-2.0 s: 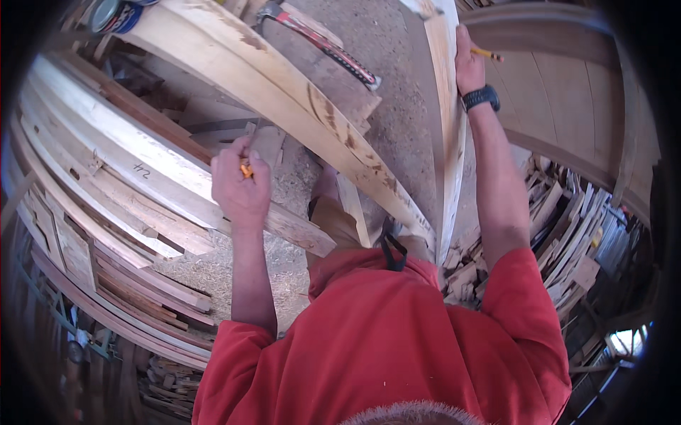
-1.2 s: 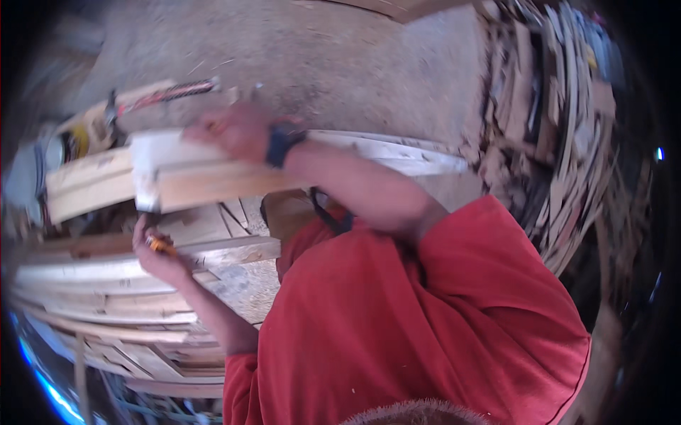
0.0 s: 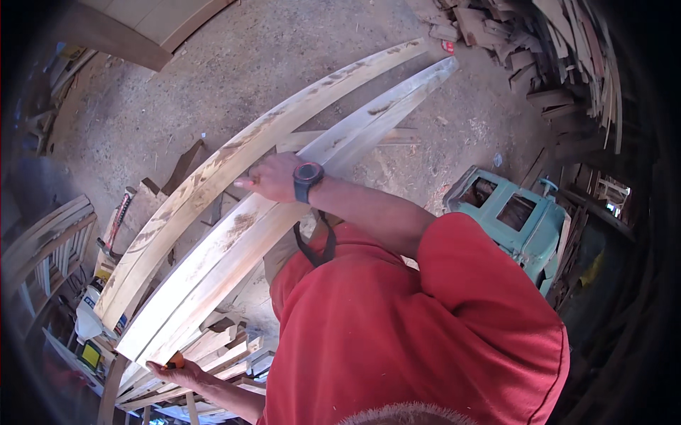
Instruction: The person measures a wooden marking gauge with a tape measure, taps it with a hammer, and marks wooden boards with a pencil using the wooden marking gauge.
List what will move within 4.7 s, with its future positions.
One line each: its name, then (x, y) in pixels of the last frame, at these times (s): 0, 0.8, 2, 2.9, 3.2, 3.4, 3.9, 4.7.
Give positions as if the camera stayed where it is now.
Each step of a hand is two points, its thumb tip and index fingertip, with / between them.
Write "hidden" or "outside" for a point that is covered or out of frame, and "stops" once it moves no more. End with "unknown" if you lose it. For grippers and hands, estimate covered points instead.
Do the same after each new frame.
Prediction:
pale whitish wooden board: (271, 212) (358, 173) (390, 106) stops
tan wooden board with brown stains: (243, 149) (243, 149) (243, 149) (162, 206) (183, 198) (214, 174) (242, 156) (268, 188)
orange tape measure: (176, 361) (298, 264) (302, 197) (190, 290) (189, 282) (163, 283) (160, 290) (155, 304)
yellow pencil: (306, 150) (399, 123) (399, 128) (161, 209) (179, 198) (264, 141) hidden hidden
left hand: (145, 363)/(142, 349) (281, 247)/(284, 250) (307, 191)/(299, 185) (189, 279)/(169, 285) (189, 273)/(170, 273) (163, 273)/(145, 269) (149, 239)/(139, 227) (161, 294)/(150, 282)
right hand: (241, 185)/(257, 182) (384, 121)/(386, 125) (385, 121)/(381, 123) (170, 232)/(147, 208) (177, 213)/(158, 187) (246, 141)/(264, 126) (312, 111)/(309, 116) (359, 109)/(338, 108)

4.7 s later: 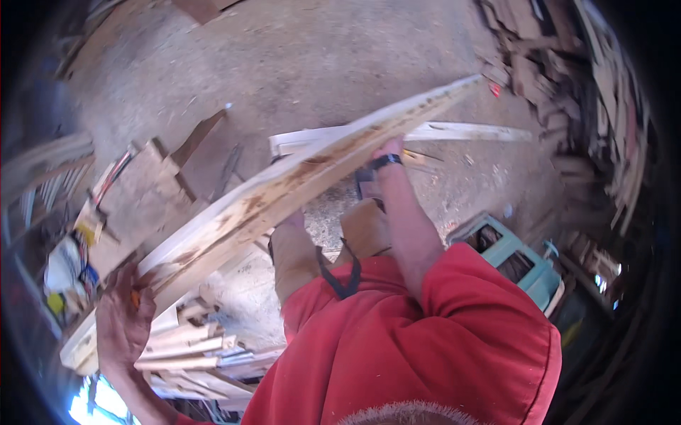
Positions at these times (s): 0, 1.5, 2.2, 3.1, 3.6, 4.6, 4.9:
tan wooden board with brown stains: (287, 186) (409, 166) (428, 203) (493, 196) (448, 156) (280, 140) (308, 159)
orange tape measure: (135, 297) hidden hidden (399, 275) outside (342, 182) (305, 198)
yellow pencil: hidden (448, 209) (483, 231) (621, 218) (518, 180) (412, 125) (400, 120)
left hand: (145, 288)/(134, 268) (313, 332)/(303, 319) (354, 316)/(344, 308) (439, 288)/(419, 257) outside (309, 174)/(316, 174) (293, 176)/(301, 176)
right hand: (403, 129)/(380, 122) (441, 190)/(404, 183) (525, 224)/(465, 222) (644, 233)/(602, 127) (503, 184)/(461, 158) (389, 126)/(394, 121) (381, 128)/(388, 118)

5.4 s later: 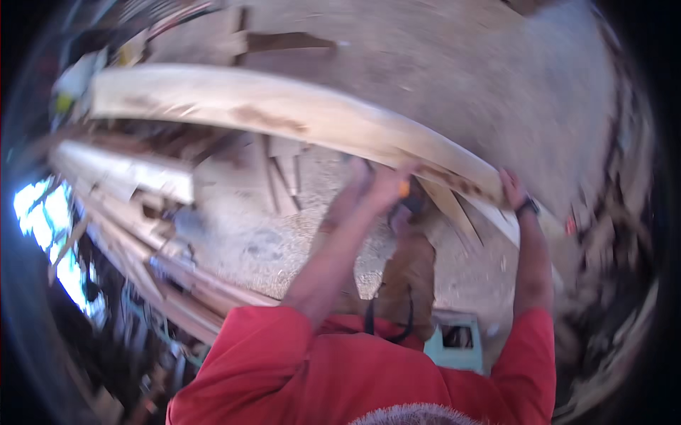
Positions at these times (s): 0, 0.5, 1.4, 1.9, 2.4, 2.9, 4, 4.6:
tan wooden board with brown stains: (367, 133) (338, 100) (281, 72) (276, 63) (176, 91) stops
orange tape measure: (404, 188) (417, 175) (314, 118) (260, 109) (188, 103) (126, 102) (114, 109) (114, 109)
yellow pencil: (493, 162) (491, 145) (292, 66) (164, 45) (180, 44) (179, 55) (166, 65) (166, 65)
cross-shaped wooden marking gauge: (127, 71) (127, 71) (127, 71) (127, 71) (127, 71) (127, 71) (123, 92) (127, 112)
left hand: (417, 164)/(410, 167) (417, 149)/(419, 160) (312, 99)/(315, 106) (313, 96)/(315, 109) (184, 86)/(180, 92) (122, 91)/(123, 108) (104, 125)/(121, 112) (119, 120)/(129, 114)
right hand: (499, 172)/(500, 167) (475, 124)/(471, 126) (288, 66)/(303, 57) (182, 29)/(192, 24) (201, 42)/(197, 41) (207, 41)/(195, 51) (119, 81)/(118, 91) (109, 75)/(120, 78)

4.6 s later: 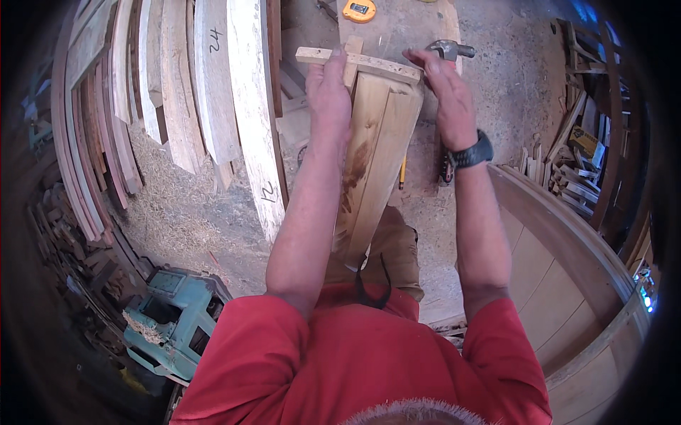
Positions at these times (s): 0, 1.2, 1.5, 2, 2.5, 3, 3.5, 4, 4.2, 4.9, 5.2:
cross-shaped wooden marking gauge: (354, 62) (359, 74) (359, 72) (361, 59) (359, 82) (360, 66) (360, 71) (361, 81) (360, 78) (360, 74) (359, 80)
left hand: (343, 49)/(347, 50) (348, 65)/(349, 56) (350, 61)/(348, 58) (352, 46)/(348, 50) (346, 70)/(348, 66) (349, 51)/(350, 54) (348, 55)/(347, 50) (356, 67)/(357, 63) (357, 62)/(354, 59) (357, 60)/(357, 56) (357, 67)/(355, 64)
right hand: (437, 62)/(418, 50) (418, 85)/(413, 74) (417, 83)/(414, 72) (416, 72)/(414, 65) (416, 92)/(413, 80) (416, 77)/(414, 72) (419, 82)/(417, 73) (414, 89)/(414, 81) stops

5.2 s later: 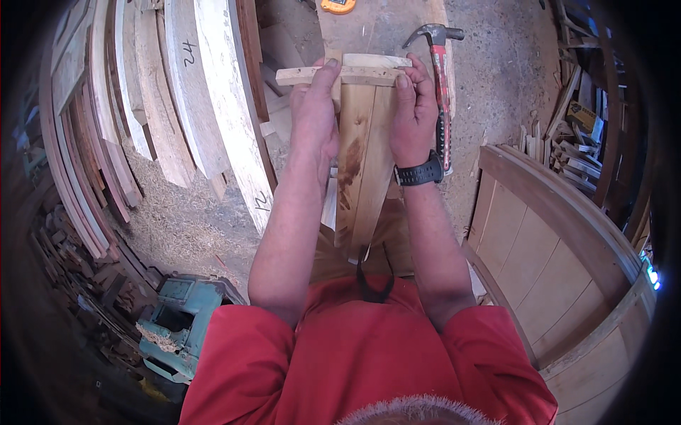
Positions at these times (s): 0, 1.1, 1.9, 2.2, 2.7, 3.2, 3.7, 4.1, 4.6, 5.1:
cross-shaped wooden marking gauge: (339, 75) (341, 63) (339, 70) (341, 45) (339, 78) (340, 77) (338, 57) (341, 72) (341, 73) (342, 34)
left hand: (336, 61)/(334, 58) (334, 53)/(334, 56) (333, 58)/(335, 61) (335, 33)/(334, 43) (332, 66)/(332, 64) (327, 63)/(332, 69) (327, 44)/(327, 55) (333, 59)/(332, 66) (334, 60)/(331, 64) (332, 24)/(334, 33)
right hand: (402, 78)/(401, 70) (400, 67)/(396, 66) (400, 69)/(396, 66) (403, 48)/(396, 48) (400, 83)/(399, 76) (399, 77)/(396, 74) (399, 59)/(396, 58) (405, 71)/(399, 64) (404, 72)/(399, 68) (405, 37)/(399, 38)

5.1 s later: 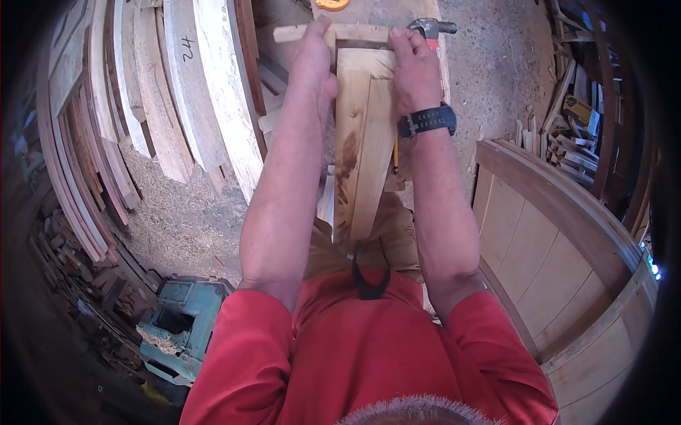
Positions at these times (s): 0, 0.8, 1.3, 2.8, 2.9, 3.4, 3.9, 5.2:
cross-shaped wooden marking gauge: (335, 32) (353, 146) (370, 131) (436, 148) (438, 146) (432, 139) (435, 133) (439, 137)
red and black claw hammer: (435, 51) (434, 80) (457, 96) (515, 131) (515, 130) (508, 128) (502, 132) (515, 140)
left hand: (325, 22)/(328, 32) (353, 137)/(349, 110) (381, 123)/(371, 97) (448, 159)/(443, 129) (449, 156)/(444, 129) (433, 137)/(435, 133) (431, 127)/(436, 131) (445, 136)/(444, 131)
right hand: (396, 33)/(390, 34) (431, 129)/(446, 119) (446, 126)/(445, 126) (487, 152)/(495, 136) (490, 151)/(496, 137) (485, 147)/(487, 141) (481, 146)/(482, 144) (491, 154)/(493, 149)

